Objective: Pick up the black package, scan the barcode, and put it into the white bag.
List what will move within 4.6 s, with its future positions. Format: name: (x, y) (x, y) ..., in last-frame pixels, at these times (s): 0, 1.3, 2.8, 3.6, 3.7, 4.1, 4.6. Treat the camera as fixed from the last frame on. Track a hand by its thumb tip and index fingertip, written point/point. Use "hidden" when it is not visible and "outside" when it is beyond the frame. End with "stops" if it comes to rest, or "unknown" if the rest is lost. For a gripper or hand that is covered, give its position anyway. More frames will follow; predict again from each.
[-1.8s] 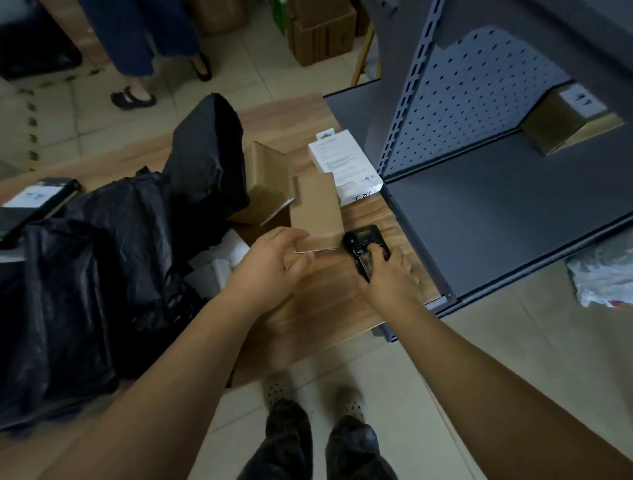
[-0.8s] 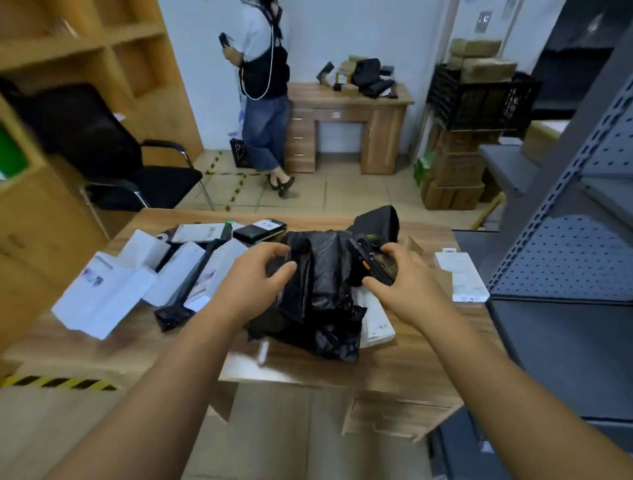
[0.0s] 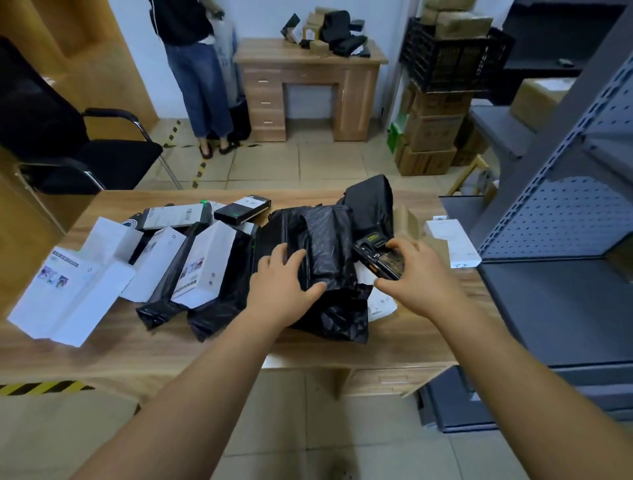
black handheld barcode scanner: (379, 256) (343, 247) (308, 156) (467, 269) (543, 344) outside hidden
black plastic package with white label: (279, 249) (254, 246) (217, 139) (396, 179) (450, 214) outside outside
left hand: (324, 279)/(301, 245) (263, 260)/(226, 247) (229, 170)/(206, 145) (361, 192)/(367, 179) (411, 231)/(416, 217) outside outside
right hand: (375, 279)/(384, 243) (340, 266)/(347, 231) (303, 184)/(312, 140) (435, 288)/(494, 260) (501, 358)/(580, 337) unknown

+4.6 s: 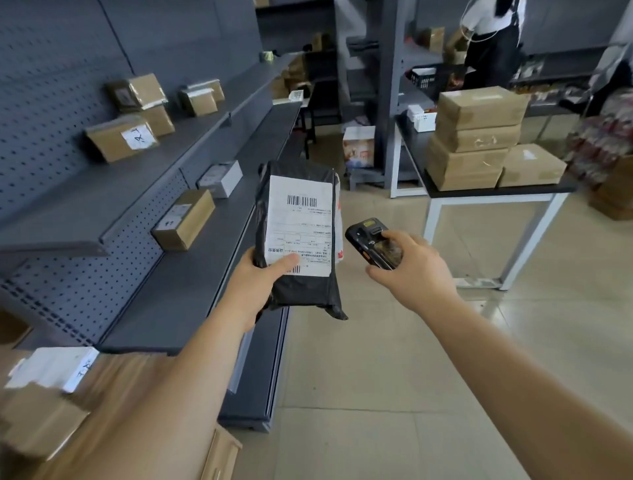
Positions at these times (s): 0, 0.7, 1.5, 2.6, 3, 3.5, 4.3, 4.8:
black handheld barcode scanner: (374, 243) (349, 158) (347, 126) (325, 165) (327, 180) (332, 188) (334, 201) (338, 209)
black plastic package with white label: (299, 236) (305, 152) (313, 121) (310, 164) (314, 180) (312, 191) (317, 215) (316, 222)
left hand: (297, 255)/(285, 243) (305, 160)/(300, 159) (313, 125)/(308, 129) (309, 166)/(307, 166) (314, 182)/(308, 182) (313, 191)/(309, 193) (318, 215)/(313, 219) (316, 221)/(312, 226)
right hand: (369, 265)/(381, 232) (344, 169)/(355, 151) (345, 133)/(351, 123) (323, 167)/(329, 164) (323, 181)/(330, 181) (328, 188)/(336, 189) (332, 203)/(339, 201) (337, 211)/(342, 208)

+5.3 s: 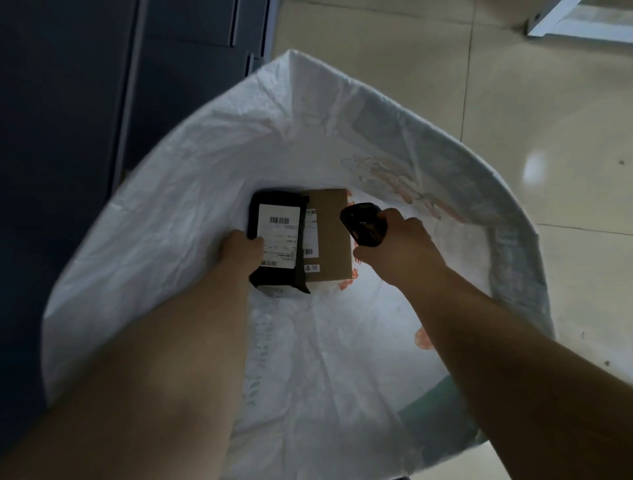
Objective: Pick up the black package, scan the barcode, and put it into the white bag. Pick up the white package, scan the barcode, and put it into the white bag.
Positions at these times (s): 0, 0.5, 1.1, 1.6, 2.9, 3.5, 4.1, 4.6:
black handheld barcode scanner: (363, 224) (373, 240) hidden hidden hidden hidden hidden hidden
left hand: (257, 239)/(250, 243) (278, 253)/(263, 219) unknown
right hand: (357, 246)/(382, 218) (364, 278)/(385, 224) unknown

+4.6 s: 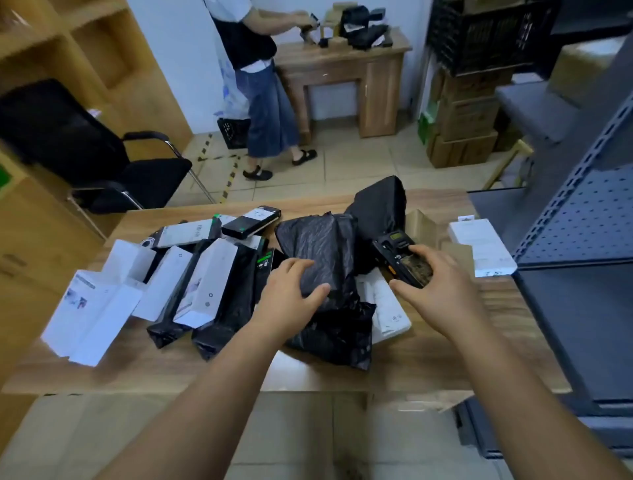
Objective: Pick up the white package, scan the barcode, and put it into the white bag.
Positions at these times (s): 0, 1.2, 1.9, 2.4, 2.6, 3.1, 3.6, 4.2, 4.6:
black handheld barcode scanner: (402, 259) (291, 252) (311, 247) (260, 195) (239, 214) (152, 216) (149, 188) (382, 281) hidden
white box with red-marked shipping label: (207, 283) (202, 252) (242, 266) (188, 194) (151, 176) (82, 161) (116, 169) (308, 211) outside
left hand: (327, 280)/(313, 258) (203, 263)/(194, 261) (235, 271)/(236, 274) (191, 229)/(184, 217) (159, 213)/(149, 198) (92, 199)/(79, 180) (103, 180)/(109, 181) (293, 224)/(286, 211) outside
right hand: (393, 281)/(408, 246) (283, 272)/(297, 240) (305, 267)/(317, 234) (253, 220)/(263, 177) (234, 236)/(238, 194) (149, 240)/(153, 198) (138, 217)/(156, 170) (348, 306)/(401, 261) unknown

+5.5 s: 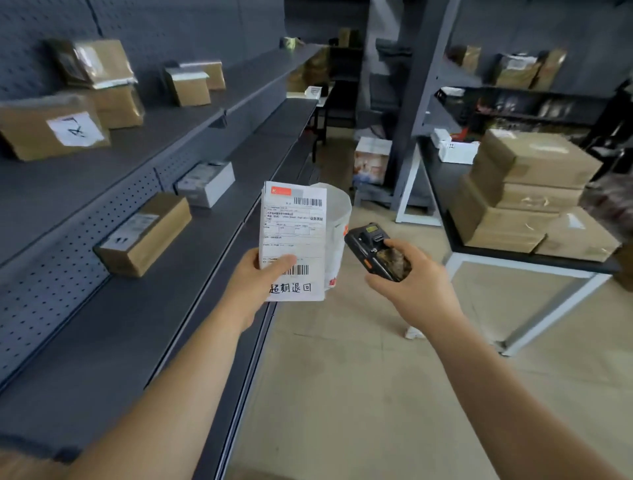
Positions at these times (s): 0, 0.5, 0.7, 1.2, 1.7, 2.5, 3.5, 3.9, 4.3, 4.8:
black handheld barcode scanner: (378, 252) (352, 183) (354, 169) (363, 156) (344, 165) (336, 209) (343, 214) (339, 209) (335, 193) (324, 133)
white box with red-marked shipping label: (294, 241) (292, 192) (298, 174) (325, 165) (320, 181) (315, 226) (327, 253) stops
left hand: (295, 258)/(284, 250) (294, 189)/(288, 189) (303, 169)/(296, 171) (331, 155)/(325, 158) (323, 168)/(317, 172) (317, 214)/(308, 218) (323, 241)/(321, 247) (318, 224)/(314, 226) (319, 196)/(315, 196) (310, 134)/(303, 132)
right hand: (367, 276)/(383, 239) (345, 198)/(356, 176) (348, 180)/(357, 163) (359, 162)/(366, 152) (341, 170)/(347, 164) (334, 210)/(339, 209) (340, 216)/(345, 214) (337, 211)/(341, 208) (334, 196)/(337, 192) (327, 139)/(323, 130)

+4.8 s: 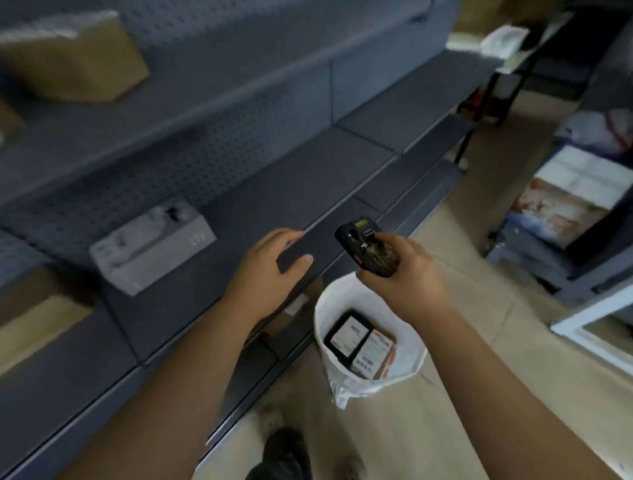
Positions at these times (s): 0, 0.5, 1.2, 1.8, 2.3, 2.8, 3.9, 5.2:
black handheld barcode scanner: (368, 247) (78, 393) hidden hidden hidden hidden hidden hidden
left hand: (308, 257)/(304, 235) outside unknown
right hand: (362, 273)/(373, 235) (77, 453)/(82, 362) unknown

